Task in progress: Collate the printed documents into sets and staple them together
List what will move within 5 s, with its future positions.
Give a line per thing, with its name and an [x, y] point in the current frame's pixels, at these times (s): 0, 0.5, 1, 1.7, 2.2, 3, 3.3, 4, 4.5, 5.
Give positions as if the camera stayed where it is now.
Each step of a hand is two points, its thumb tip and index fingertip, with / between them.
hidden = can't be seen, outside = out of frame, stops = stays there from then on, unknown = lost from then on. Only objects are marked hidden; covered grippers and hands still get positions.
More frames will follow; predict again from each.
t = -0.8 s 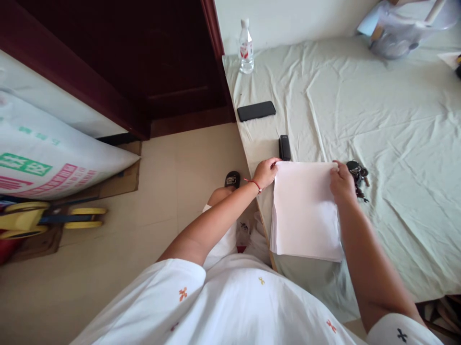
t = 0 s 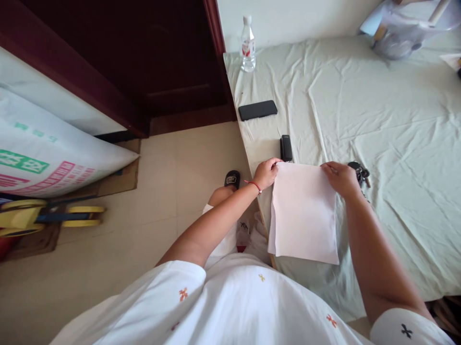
stack of white printed documents: [304, 211] [307, 211] [313, 204] [315, 202] [315, 219] [308, 224] [310, 216] [305, 204] [300, 199] [301, 199]
left hand: [276, 167]/[284, 163] [276, 164]/[280, 164] [279, 162]/[276, 156] [278, 158]/[288, 151] [287, 174]/[280, 156] [283, 206]/[283, 218] [283, 202]/[283, 214] [273, 184]/[274, 180] stops
right hand: [324, 166]/[320, 168] [321, 167]/[320, 171] [323, 160]/[322, 164] [324, 158]/[322, 163] [335, 169]/[334, 174] [340, 178]/[339, 177] [338, 195]/[332, 193] unknown

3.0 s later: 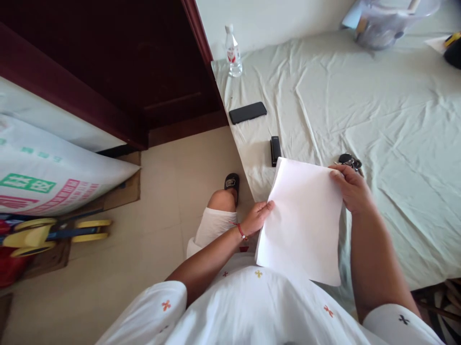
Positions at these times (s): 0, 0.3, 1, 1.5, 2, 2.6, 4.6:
stack of white printed documents: [303, 218] [304, 211] [299, 199] [295, 195] stops
left hand: [276, 203]/[278, 215] [276, 200]/[278, 212] [267, 183]/[268, 179] stops
right hand: [330, 171]/[330, 170] [329, 188]/[325, 186] unknown

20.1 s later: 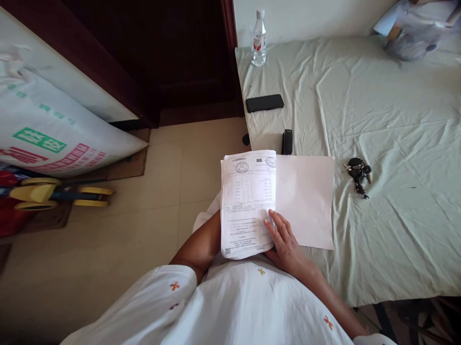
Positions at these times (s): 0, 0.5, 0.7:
right hand: [264, 243]/[265, 221] [269, 244]/[277, 224] [287, 245]/[299, 227]

